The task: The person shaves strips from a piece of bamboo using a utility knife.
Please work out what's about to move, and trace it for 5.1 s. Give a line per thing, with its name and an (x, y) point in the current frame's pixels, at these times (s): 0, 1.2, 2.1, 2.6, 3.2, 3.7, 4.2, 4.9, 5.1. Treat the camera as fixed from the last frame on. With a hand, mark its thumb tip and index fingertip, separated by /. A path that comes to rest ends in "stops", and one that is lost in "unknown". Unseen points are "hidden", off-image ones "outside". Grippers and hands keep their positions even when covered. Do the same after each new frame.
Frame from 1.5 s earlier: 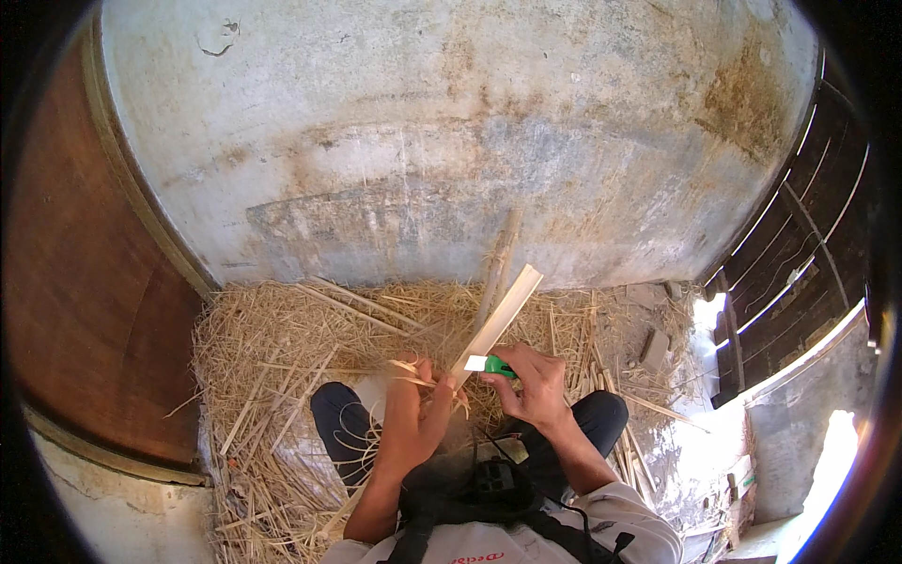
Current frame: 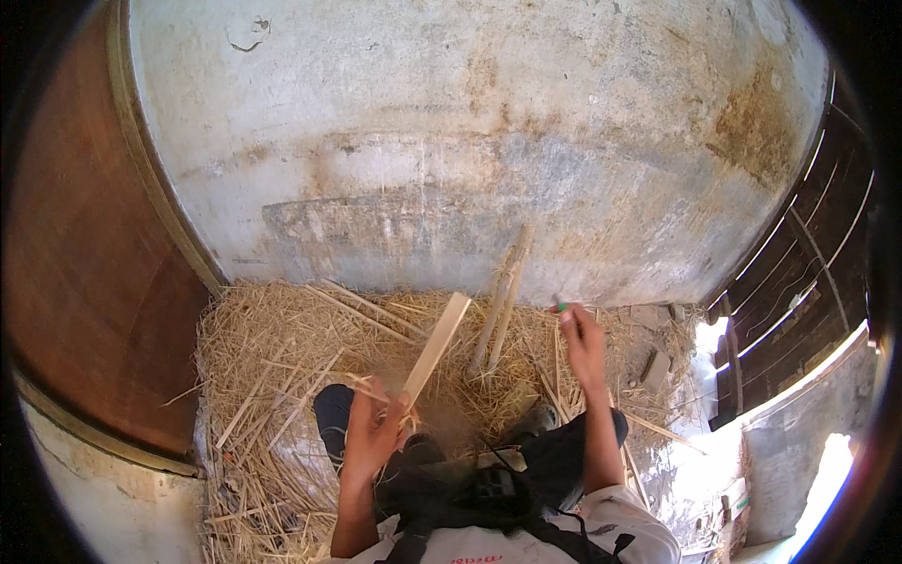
flat bamboo strip: (414, 385) (456, 386) (456, 399) (457, 385) (456, 379) (470, 403) (458, 387) stops
green utility knife: (562, 307) (500, 368) (540, 351) (541, 334) (542, 333) (566, 349) (557, 349) (495, 382) (496, 376)
left hand: (403, 397)/(389, 388) (442, 393)/(437, 386) (442, 401)/(435, 395) (452, 419)/(410, 374) (462, 390)/(447, 375) (476, 416)/(458, 402) (466, 403)/(448, 388) stops
right hand: (563, 314)/(563, 311) (486, 376)/(500, 359) (513, 354)/(508, 331) (500, 344)/(498, 327) (504, 336)/(501, 318) (518, 361)/(518, 336) (535, 352)/(534, 334) (475, 393)/(490, 373) (480, 383)/(495, 367)

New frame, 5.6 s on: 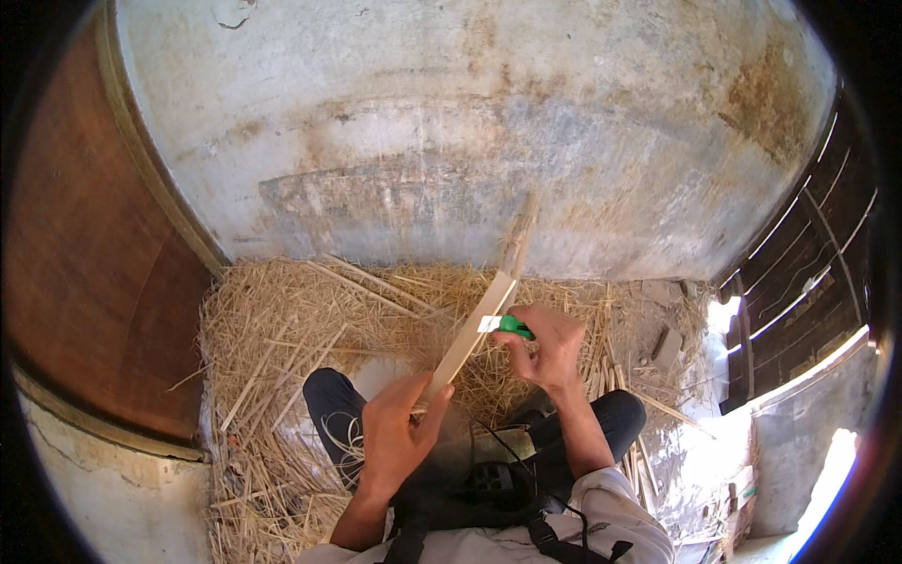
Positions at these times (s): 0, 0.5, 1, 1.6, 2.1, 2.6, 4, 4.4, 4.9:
flat bamboo strip: (445, 374) (426, 389) (449, 353) (448, 348) (442, 379) (420, 375) (428, 363) (426, 366) (451, 400)
green utility knife: (512, 326) (571, 267) (471, 367) (470, 364) (508, 320) (521, 319) (530, 317) (539, 326) (554, 331)
left hand: (447, 392)/(434, 381) (427, 410)/(420, 403) (438, 385)/(439, 373) (440, 383)/(435, 371) (440, 398)/(437, 390) (428, 387)/(415, 381) (428, 379)/(419, 354) (415, 359)/(398, 319) (457, 428)/(453, 431)
right hand: (496, 331)/(508, 317) (574, 272)/(566, 275) (457, 381)/(466, 354) (455, 371)/(470, 353) (493, 328)/(504, 309) (504, 325)/(512, 311) (500, 315)/(495, 305) (495, 329)/(494, 325) (512, 338)/(512, 335)

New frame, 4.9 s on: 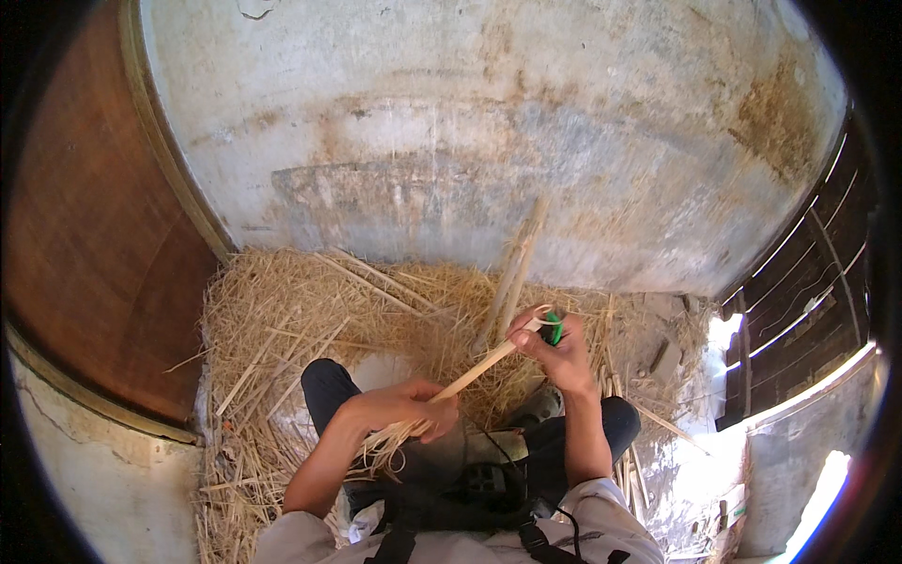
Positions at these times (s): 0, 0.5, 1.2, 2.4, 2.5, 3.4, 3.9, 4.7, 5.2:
flat bamboo strip: (448, 392) (423, 387) (442, 366) (455, 353) (456, 352) (438, 382) (428, 388) (454, 381) (460, 381)
green utility knife: (552, 330) (545, 314) (513, 353) (474, 370) (475, 370) (490, 348) (492, 339) (564, 311) (578, 313)
left hand: (452, 421)/(448, 424) (441, 397)/(416, 401) (446, 389)/(426, 372) (454, 390)/(445, 368) (455, 391)/(443, 363) (439, 408)/(429, 399) (430, 416)/(423, 408) (475, 404)/(456, 387) (473, 394)/(460, 387)
right hand: (512, 334)/(512, 331) (512, 322)/(516, 310) (519, 324)/(511, 366) (459, 383)/(473, 357) (461, 381)/(477, 357) (476, 357)/(493, 341) (484, 346)/(495, 329) (535, 307)/(525, 298) (566, 300)/(540, 292)

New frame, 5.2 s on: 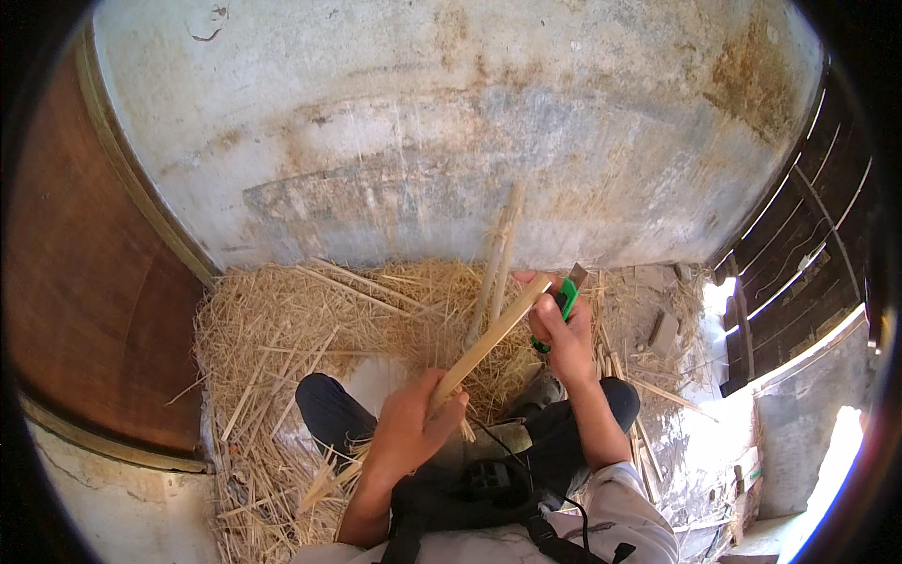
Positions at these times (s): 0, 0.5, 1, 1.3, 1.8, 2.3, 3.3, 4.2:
flat bamboo strip: (447, 386) (447, 386) (448, 382) (450, 384) (453, 381) (444, 386) (432, 410) (432, 408)
green utility knife: (562, 303) (504, 366) (494, 371) (485, 382) (501, 363) (496, 351) (518, 326) (532, 322)
left hand: (463, 398)/(450, 391) (467, 402)/(451, 374) (466, 400)/(450, 391) (467, 409)/(452, 388) (464, 410)/(448, 392) (457, 417)/(439, 407) (441, 435)/(436, 429) (427, 423)/(438, 433)
right hand: (547, 292)/(521, 285) (477, 382)/(487, 353) (468, 387)/(478, 354) (465, 397)/(475, 362) (474, 375)/(489, 346) (475, 364)/(492, 337) (499, 332)/(516, 315) (500, 331)/(495, 313)

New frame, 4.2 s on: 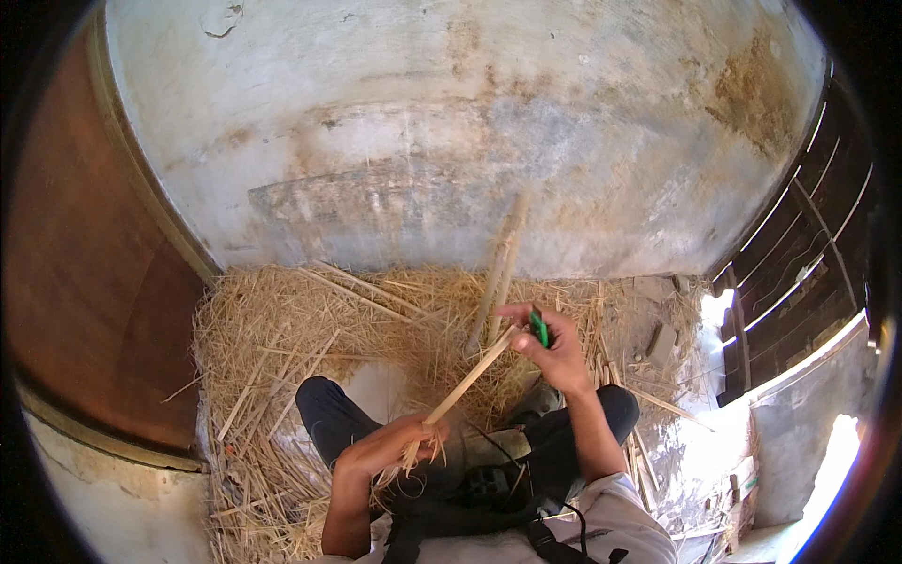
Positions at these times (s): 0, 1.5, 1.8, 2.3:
flat bamboo strip: (438, 412) (464, 369) (451, 393) (446, 402)
green utility knife: (538, 329) (480, 382) (483, 379) (500, 356)
left hand: (432, 427)/(442, 437) (447, 401)/(454, 410) (448, 404)/(463, 404) (442, 419)/(461, 412)
right hand: (507, 337)/(503, 319) (456, 397)/(479, 370) (461, 393)/(485, 365) (479, 365)/(499, 346)

